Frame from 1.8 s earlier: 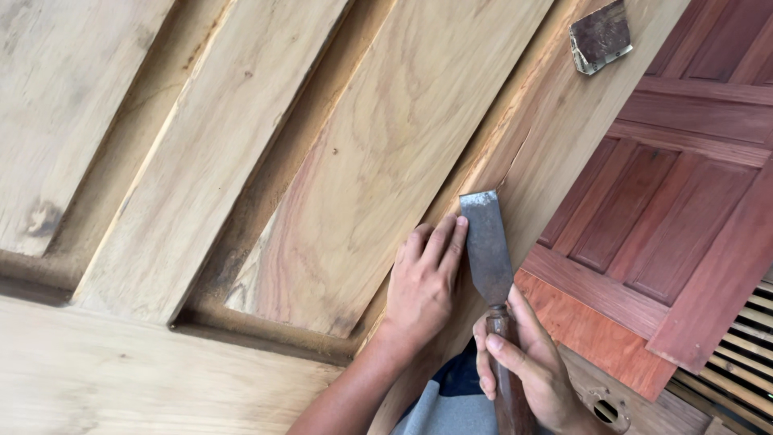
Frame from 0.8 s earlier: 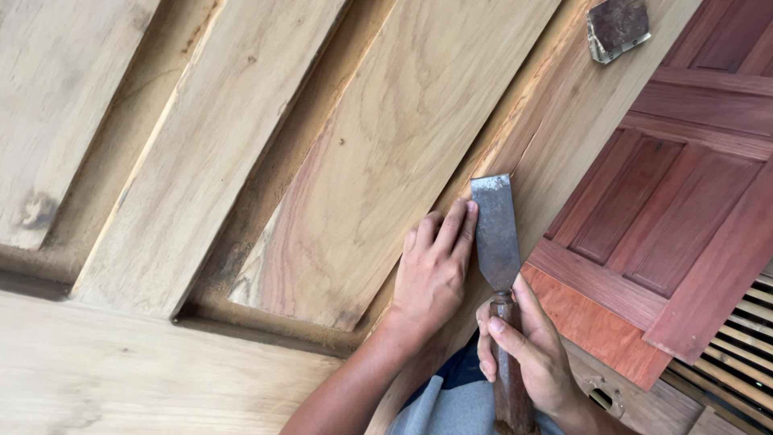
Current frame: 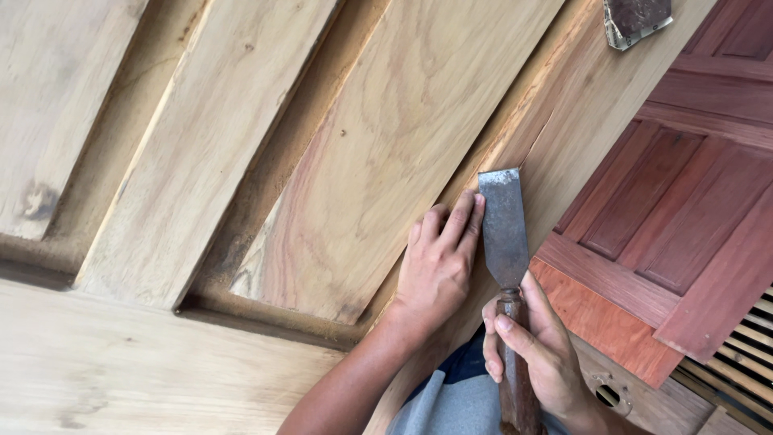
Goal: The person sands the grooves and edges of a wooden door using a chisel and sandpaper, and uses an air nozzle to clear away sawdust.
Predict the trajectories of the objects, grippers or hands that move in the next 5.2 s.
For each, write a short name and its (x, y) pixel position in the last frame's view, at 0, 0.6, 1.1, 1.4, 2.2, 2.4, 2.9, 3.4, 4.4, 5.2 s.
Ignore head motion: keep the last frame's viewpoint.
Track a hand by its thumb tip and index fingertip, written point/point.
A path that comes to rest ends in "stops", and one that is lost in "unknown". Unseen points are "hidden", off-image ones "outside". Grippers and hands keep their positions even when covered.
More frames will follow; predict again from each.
wide chisel with wooden handle: (511, 292) (525, 283) (508, 294) (509, 289) (613, 243) (624, 246) (628, 239) (469, 72) (412, 58) (412, 58)
folded square of brown sandpaper: (636, 18) (636, 18) (636, 18) (636, 18) (636, 18) (636, 18) (636, 18) (636, 18) (540, 117) (408, 322)
left hand: (470, 242)/(478, 197) (467, 222)/(472, 179) (471, 240)/(475, 198) (471, 238)/(476, 195) (471, 227)/(476, 178) (452, 251)/(454, 209) (494, 176)/(505, 122) (413, 307)/(395, 288) (349, 396)/(333, 384) (336, 394)/(317, 383)
right hand: (497, 315)/(492, 288) (516, 306)/(513, 267) (492, 314)/(483, 283) (491, 313)/(489, 288) (586, 265)/(595, 243) (598, 270)/(606, 235) (610, 254)/(601, 241) (475, 55)/(438, 51) (515, 157)/(509, 151) (419, 300)/(388, 313)

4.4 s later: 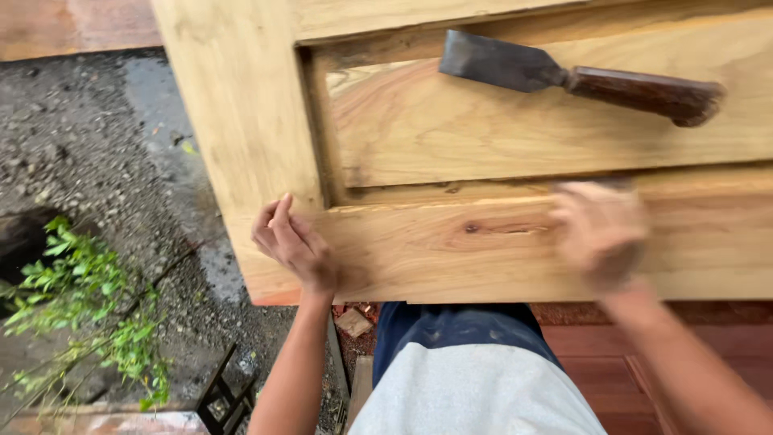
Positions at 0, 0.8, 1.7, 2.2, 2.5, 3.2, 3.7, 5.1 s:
folded square of brown sandpaper: (589, 191) (383, 222) (334, 212) (443, 211) (553, 212) (710, 210) (539, 211) (635, 220)
left hand: (293, 214)/(296, 195) (287, 205)/(288, 185) (288, 210)/(286, 191) (299, 200)/(296, 187) (358, 205)/(358, 194) (449, 209)/(458, 191) (469, 207)/(479, 188) (460, 190)/(463, 184)
right hand: (548, 205)/(548, 201) (394, 220)/(370, 204) (338, 216)/(327, 200) (457, 212)/(437, 205) (540, 199)/(537, 196) (677, 206)/(664, 189) (561, 216)/(543, 203) (656, 210)/(635, 195)

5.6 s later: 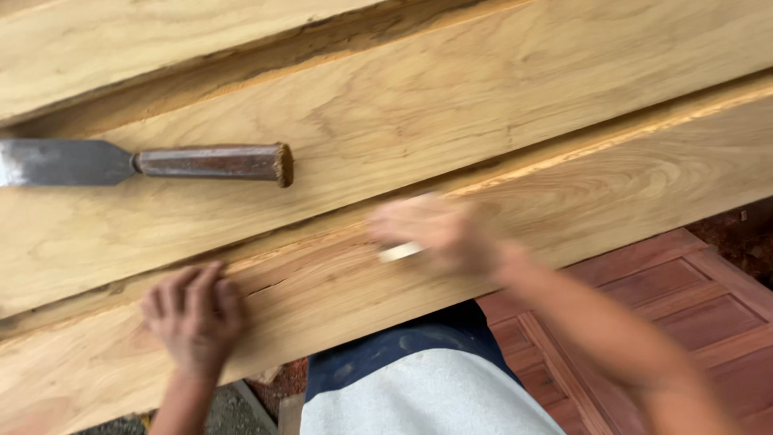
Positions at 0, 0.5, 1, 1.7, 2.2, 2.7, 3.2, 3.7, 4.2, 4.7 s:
folded square of brown sandpaper: (400, 247) (519, 202) (557, 186) (389, 247) (666, 225) (477, 234) (636, 158) (636, 163) (544, 194) (531, 199)
left hand: (219, 274)/(217, 262) (311, 248)/(312, 232) (309, 246)/(308, 233) (279, 246)/(280, 231) (345, 250)/(354, 237) (477, 231)/(487, 197) (601, 174)/(632, 137) (608, 173)/(640, 139) (535, 197)/(570, 164) (527, 199)/(559, 174)
right hand: (402, 238)/(378, 235) (505, 200)/(482, 204) (533, 184)/(516, 188) (403, 232)/(377, 235) (682, 209)/(672, 199) (696, 201)/(697, 178) outside outside outside outside

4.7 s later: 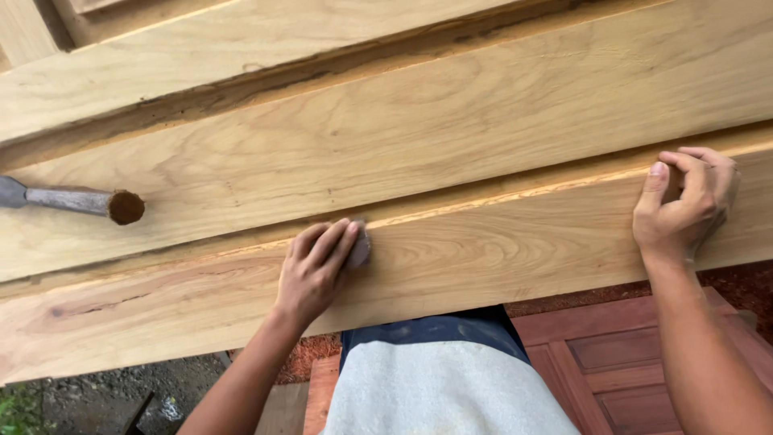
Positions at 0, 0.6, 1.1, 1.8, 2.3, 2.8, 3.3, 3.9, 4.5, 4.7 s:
folded square of brown sandpaper: (356, 247) (349, 247) (350, 242) (365, 266) (661, 192) (581, 203) (636, 193) (583, 203) (468, 231) (614, 194)
left hand: (361, 246)/(382, 227) (349, 251)/(353, 233) (350, 248)/(352, 221) (370, 307)/(352, 250) (392, 225)/(379, 212) (389, 230)/(377, 214) (385, 228)/(382, 211) (378, 226)/(378, 213) stops

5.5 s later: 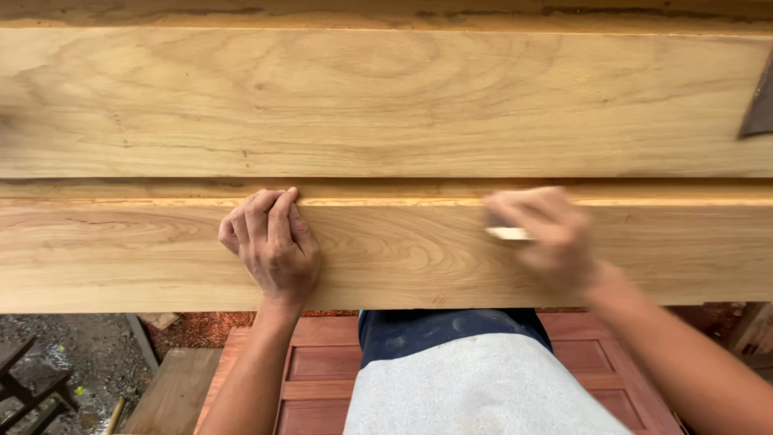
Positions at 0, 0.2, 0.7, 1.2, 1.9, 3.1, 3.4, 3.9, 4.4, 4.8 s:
folded square of brown sandpaper: (507, 225) (404, 228) (383, 228) (439, 231) (431, 232) (543, 198) (537, 189) (516, 206) (573, 221) outside
left hand: (290, 204)/(295, 191) (290, 203)/(295, 191) (288, 205)/(292, 189) (292, 208)/(291, 195) (264, 205)/(267, 189) (273, 206)/(265, 191) (416, 225)/(414, 199) (502, 209)/(526, 187) (545, 226)/(599, 196) outside
right hand: (520, 232)/(493, 204) (435, 209)/(413, 196) (392, 218)/(368, 211) (447, 229)/(416, 221) (465, 219)/(445, 207) (525, 197)/(517, 191) (545, 190)/(531, 168) outside outside outside

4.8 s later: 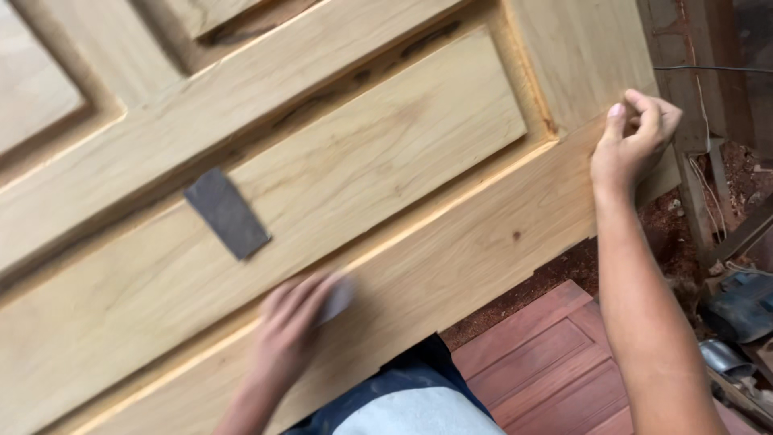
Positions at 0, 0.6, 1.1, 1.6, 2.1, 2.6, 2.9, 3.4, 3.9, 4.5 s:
folded square of brown sandpaper: (335, 298) (378, 279) (403, 252) (457, 185) (427, 206) (411, 212) (453, 173) (460, 174) (469, 159) (529, 140)
left hand: (325, 303)/(339, 277) (359, 290)/(382, 254) (379, 265)/(403, 232) (432, 191)/(444, 175) (439, 220)/(405, 203) (428, 210)/(395, 210) (477, 174)/(451, 166) (475, 183)/(452, 172) (490, 163)/(454, 154) (543, 124)/(494, 100)
right hand: (623, 104)/(625, 99) (623, 108)/(635, 99) (617, 99)/(629, 93) (622, 102)/(633, 98) (614, 105)/(629, 98) (610, 107)/(614, 103) (596, 111)/(599, 105) (596, 102)/(610, 101) (627, 92)/(628, 104) (689, 148)/(678, 149)

